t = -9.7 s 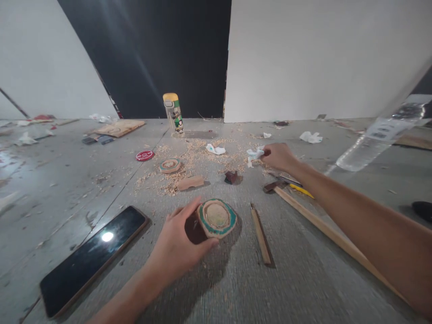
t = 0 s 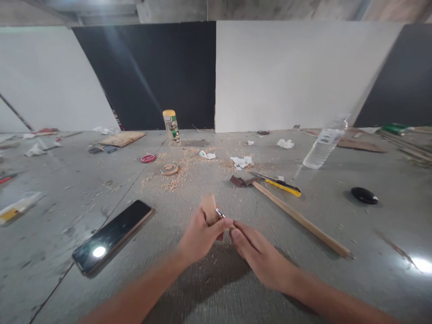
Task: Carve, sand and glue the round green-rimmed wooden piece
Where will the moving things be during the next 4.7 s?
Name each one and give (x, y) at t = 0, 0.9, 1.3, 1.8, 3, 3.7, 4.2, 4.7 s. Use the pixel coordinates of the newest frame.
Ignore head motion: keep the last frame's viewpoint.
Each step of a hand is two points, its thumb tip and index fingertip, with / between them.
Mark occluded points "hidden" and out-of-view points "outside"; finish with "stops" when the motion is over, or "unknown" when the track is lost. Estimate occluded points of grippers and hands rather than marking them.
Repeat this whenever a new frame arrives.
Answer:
small rectangular wood block: (210, 212) (200, 202) (198, 199) (199, 199) (215, 211) (220, 213) (225, 213) (228, 212)
wooden-handled carving knife: (231, 225) hidden hidden (230, 203) (228, 213) (232, 200) (235, 199) (238, 197)
left hand: (233, 218)/(221, 219) (215, 205)/(207, 207) (210, 201)/(201, 201) (209, 196)/(204, 202) (227, 216)/(224, 214) (228, 234)/(231, 208) (151, 164)/(137, 148) (160, 156)/(150, 147)

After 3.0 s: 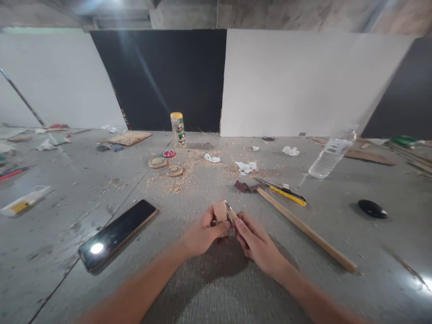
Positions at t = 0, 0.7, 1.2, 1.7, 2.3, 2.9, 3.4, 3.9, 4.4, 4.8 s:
round green-rimmed wooden piece: (157, 162) (157, 162) (157, 162) (158, 157) (202, 215) stops
small rectangular wood block: (220, 214) (225, 217) (230, 217) (233, 216) (238, 215) stops
wooden-handled carving knife: (233, 217) (237, 204) (238, 200) (242, 199) (246, 199) (247, 199) (248, 199) (247, 199) (245, 197) (242, 199)
left hand: (232, 220)/(228, 218) (232, 238)/(235, 212) (157, 163)/(143, 147) (166, 156)/(157, 147) (205, 238)/(214, 203) (202, 223)/(201, 228) (203, 222)/(202, 228) (197, 214)/(197, 220) (142, 179)/(142, 179) (192, 230)/(195, 194)
right hand: (234, 216)/(237, 231) (227, 209)/(229, 213) (232, 207)/(233, 217) unknown

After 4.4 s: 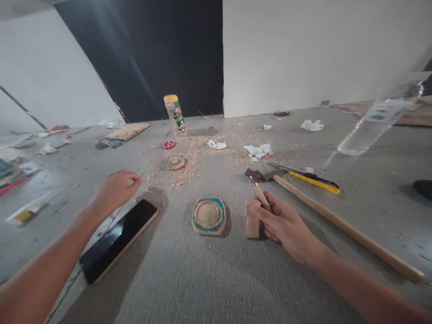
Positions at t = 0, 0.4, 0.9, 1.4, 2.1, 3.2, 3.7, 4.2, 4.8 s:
round green-rimmed wooden piece: (209, 216) (209, 216) (212, 213) (230, 220) (230, 209) (156, 172) (151, 172) (145, 172) (145, 172)
small rectangular wood block: (252, 220) (252, 220) (252, 220) (252, 220) (252, 220) (252, 220) (252, 220) (252, 220) (240, 207)
wooden-handled carving knife: (262, 197) (257, 198) (259, 193) (259, 193) (259, 193) (259, 193) (259, 193) (274, 195) (257, 195)
left hand: (140, 177)/(141, 178) (199, 235)/(199, 191) (214, 236)/(202, 186) (233, 249)/(214, 187) (214, 227)/(205, 189) (160, 180)/(151, 165) unknown
right hand: (251, 205)/(256, 212) (251, 202)/(251, 201) (260, 210)/(254, 195) (242, 245)/(244, 192) (254, 221)/(238, 202) (260, 204)/(250, 198) (258, 207)/(259, 199) (279, 197)/(279, 201) (257, 201)/(256, 208)

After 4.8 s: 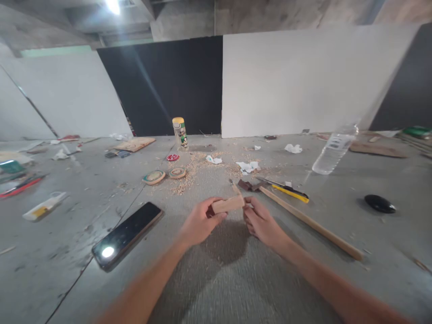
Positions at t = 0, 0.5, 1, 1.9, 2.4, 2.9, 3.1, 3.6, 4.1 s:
small rectangular wood block: (228, 205) (225, 211) (226, 212) (209, 201) stops
wooden-handled carving knife: (239, 194) (239, 197) (239, 195) (225, 217) stops
left hand: (226, 214)/(228, 205) (230, 222)/(233, 212) (230, 218)/(233, 218) (223, 207)/(217, 204) (223, 206)/(219, 206) (225, 206)/(219, 208) (224, 207)/(218, 205) (223, 207)/(217, 206) (225, 206)/(219, 209)
right hand: (241, 201)/(241, 209) (239, 204)/(244, 217) (239, 207)/(240, 217) (227, 228)/(234, 239) (227, 228)/(229, 240) (228, 227)/(230, 239) (227, 227)/(230, 240) (229, 228)/(233, 242) (228, 227)/(228, 240)

